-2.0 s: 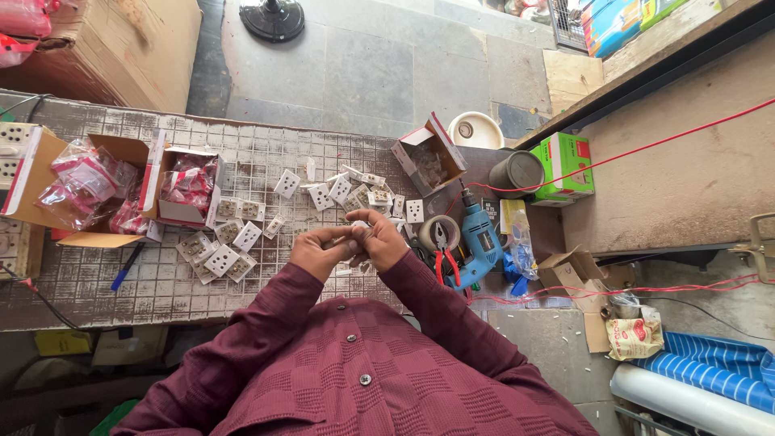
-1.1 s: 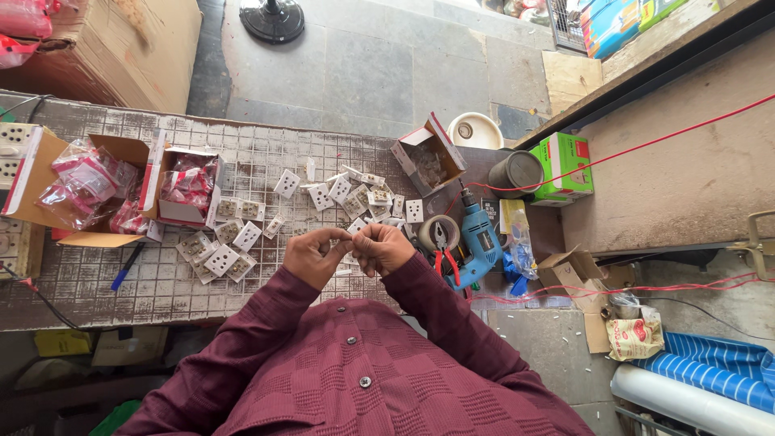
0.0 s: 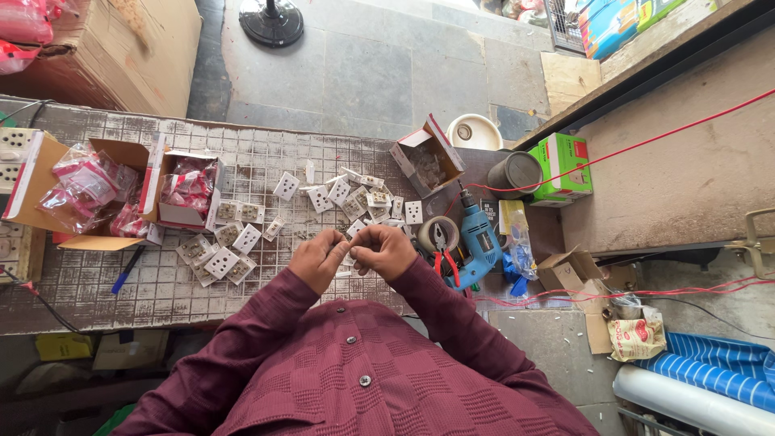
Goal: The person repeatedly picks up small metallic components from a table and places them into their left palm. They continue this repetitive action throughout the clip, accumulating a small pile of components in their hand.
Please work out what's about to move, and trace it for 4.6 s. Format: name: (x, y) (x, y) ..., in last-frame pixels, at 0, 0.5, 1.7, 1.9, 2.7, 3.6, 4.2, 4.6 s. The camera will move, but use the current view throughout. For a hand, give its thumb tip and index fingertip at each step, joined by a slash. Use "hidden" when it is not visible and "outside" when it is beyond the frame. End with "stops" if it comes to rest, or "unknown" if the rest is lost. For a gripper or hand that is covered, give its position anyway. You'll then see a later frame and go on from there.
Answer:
handful of small metal screws: hidden (324, 240) (325, 240) (306, 245) hidden (306, 245) (346, 244) (346, 248)
left hand: (345, 241)/(343, 245) (299, 212)/(328, 215) (304, 216)/(335, 214) (296, 221)/(314, 223) (295, 237)/(300, 227) (284, 265)/(286, 259) (334, 243)/(336, 227) (335, 240)/(339, 231)
right hand: (354, 251)/(352, 248) (338, 269)/(339, 261) (339, 250)/(342, 240) (369, 221)/(370, 213) (305, 262)/(292, 235) (315, 240)/(311, 236) (336, 223)/(331, 222) (347, 225)/(336, 230)

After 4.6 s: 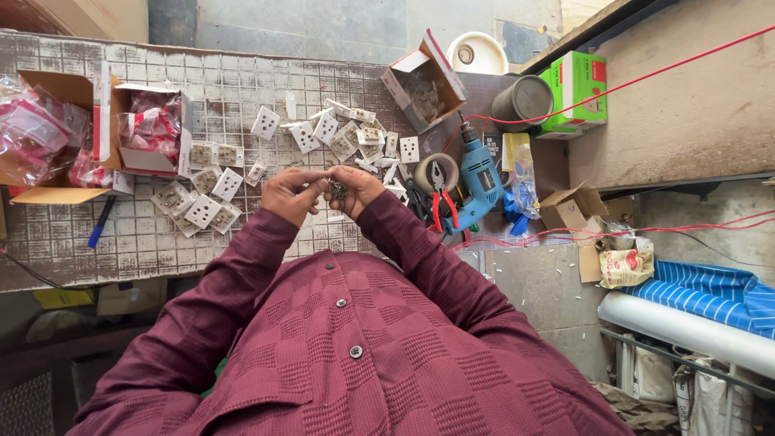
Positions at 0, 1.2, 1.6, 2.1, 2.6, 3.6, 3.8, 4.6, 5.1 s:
handful of small metal screws: (337, 190) hidden (344, 215) (340, 199) (338, 197) (335, 193) stops
left hand: (325, 182)/(328, 172) (321, 191)/(321, 178) (253, 160)/(306, 154) (261, 156)/(309, 144) (266, 166)/(300, 161) (321, 196)/(319, 184) (317, 198)/(316, 190) (320, 197)/(318, 187) (319, 189)/(315, 186)
right hand: (337, 166)/(325, 171) (331, 192)/(332, 193) (324, 220)/(325, 212) (320, 203)/(319, 196) (312, 195)/(316, 186) (339, 161)/(319, 178) (332, 165)/(312, 183) (332, 162)/(311, 179) (330, 158)/(306, 180)

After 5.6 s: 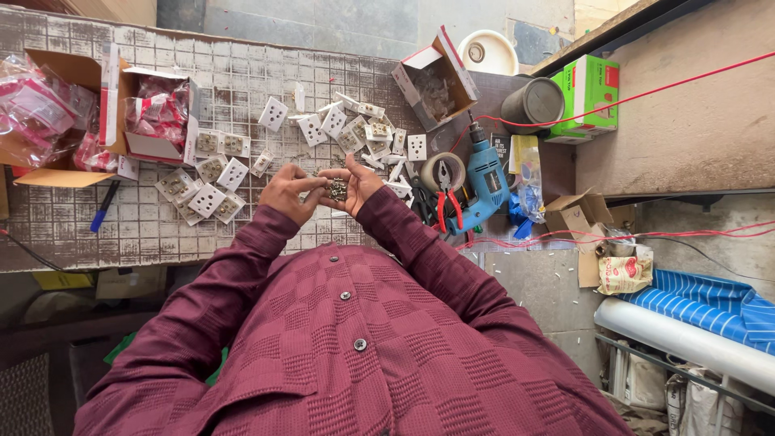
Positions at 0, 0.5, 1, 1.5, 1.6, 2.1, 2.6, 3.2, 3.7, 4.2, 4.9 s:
handful of small metal screws: (337, 190) (340, 190) (344, 190) (345, 187) (344, 189) (353, 177) (348, 177) (342, 178) (337, 186) (345, 190) hidden
left hand: (322, 191)/(323, 180) (319, 182)/(318, 179) (321, 191)/(322, 185) (323, 187)/(324, 176) (324, 180)/(325, 174) (260, 145)/(312, 137) (268, 151)/(312, 145) (288, 160)/(315, 158) (293, 169)/(302, 159) (335, 187)/(329, 174) (324, 172)/(324, 173)
right hand: (352, 147)/(318, 173) (327, 177)/(324, 183) (330, 196)/(331, 195) (332, 193)/(335, 190) (332, 193)/(334, 189) (337, 179)/(338, 179) (336, 173)/(336, 177) (326, 173)/(327, 175) (329, 168)/(308, 171) (337, 170)/(320, 170) (331, 180)/(334, 177)

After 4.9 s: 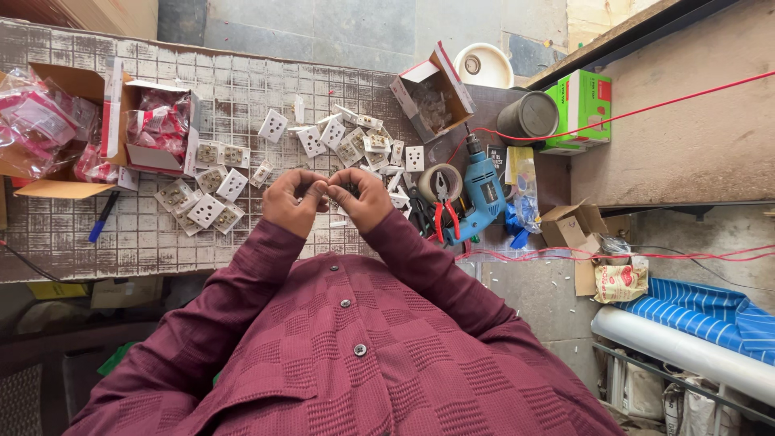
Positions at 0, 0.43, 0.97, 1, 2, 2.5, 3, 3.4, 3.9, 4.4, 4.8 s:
left hand: (323, 182)/(322, 183) (253, 152)/(306, 154) (249, 151)/(311, 143) (250, 151)/(312, 144) (272, 158)/(316, 153) (277, 160)/(303, 162) (301, 162)/(305, 154) (328, 187)/(331, 175) (325, 188)/(325, 176) stops
right hand: (329, 190)/(332, 187) (320, 201)/(323, 200) (324, 196)/(328, 193) (320, 202)/(325, 197) (329, 184)/(337, 187) (318, 168)/(309, 176) (333, 177)/(318, 177) (334, 185)/(318, 179) (343, 175)/(322, 176) (336, 177)/(327, 183) (331, 183)/(330, 189)

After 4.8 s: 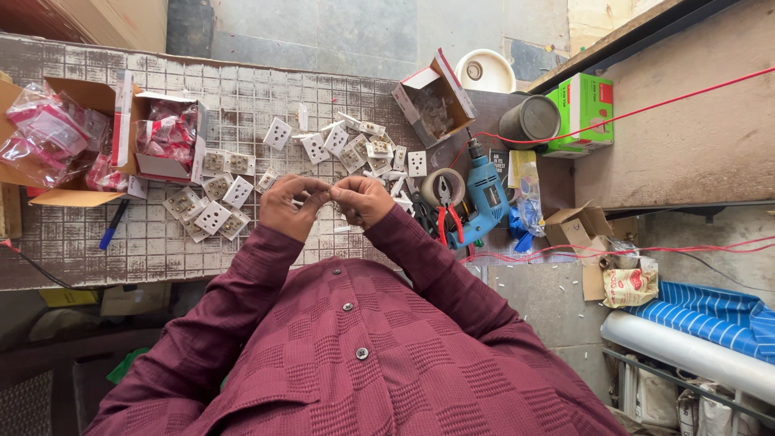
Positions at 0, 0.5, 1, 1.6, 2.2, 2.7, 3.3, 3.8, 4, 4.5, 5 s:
handful of small metal screws: (347, 206) (349, 208) hidden hidden (346, 200) (351, 202) (350, 208) (354, 203) (360, 192) stops
left hand: (329, 195)/(327, 188) (326, 184)/(327, 208) (266, 158)/(324, 154) (283, 162)/(314, 165) (333, 190)/(331, 175) (331, 190)/(331, 183) (259, 156)/(315, 156) (254, 152)/(318, 139) (258, 152)/(319, 138) (271, 156)/(321, 145) (276, 157)/(325, 151)
right hand: (335, 189)/(334, 195) (333, 210)/(342, 208) (330, 212)/(335, 211) (326, 188)/(330, 188) (352, 175)/(330, 179) (350, 176)/(331, 183) (325, 211)/(329, 207) (331, 200)/(334, 197) (339, 193)/(336, 192) (329, 209)/(331, 205) (325, 210)/(330, 204)

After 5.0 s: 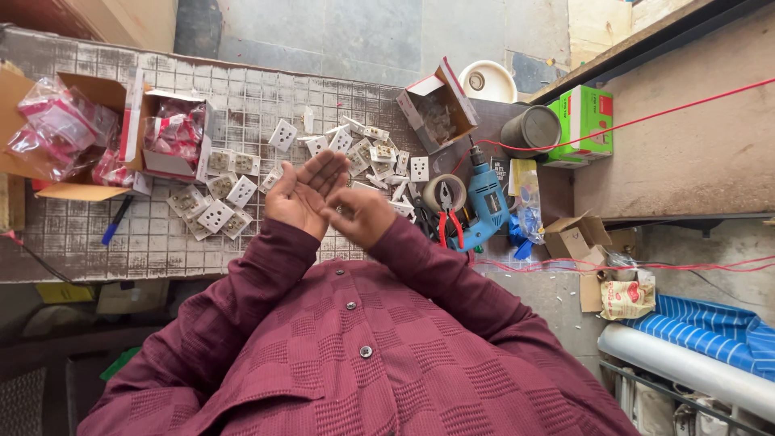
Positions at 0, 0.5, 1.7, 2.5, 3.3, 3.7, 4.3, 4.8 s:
left hand: (280, 159)/(329, 154) (280, 165)/(310, 169) (342, 206)/(350, 191) (341, 192)/(340, 187) (321, 165)/(337, 198) (282, 145)/(334, 132) (282, 151)/(334, 143) (281, 163)/(322, 157)
right hand: (327, 212)/(332, 206) (366, 198)/(346, 182) (365, 185)/(337, 184) (351, 189)/(347, 190) (353, 201)/(354, 197) (347, 195)/(349, 188) (349, 189)/(348, 184) (332, 194)/(337, 189)

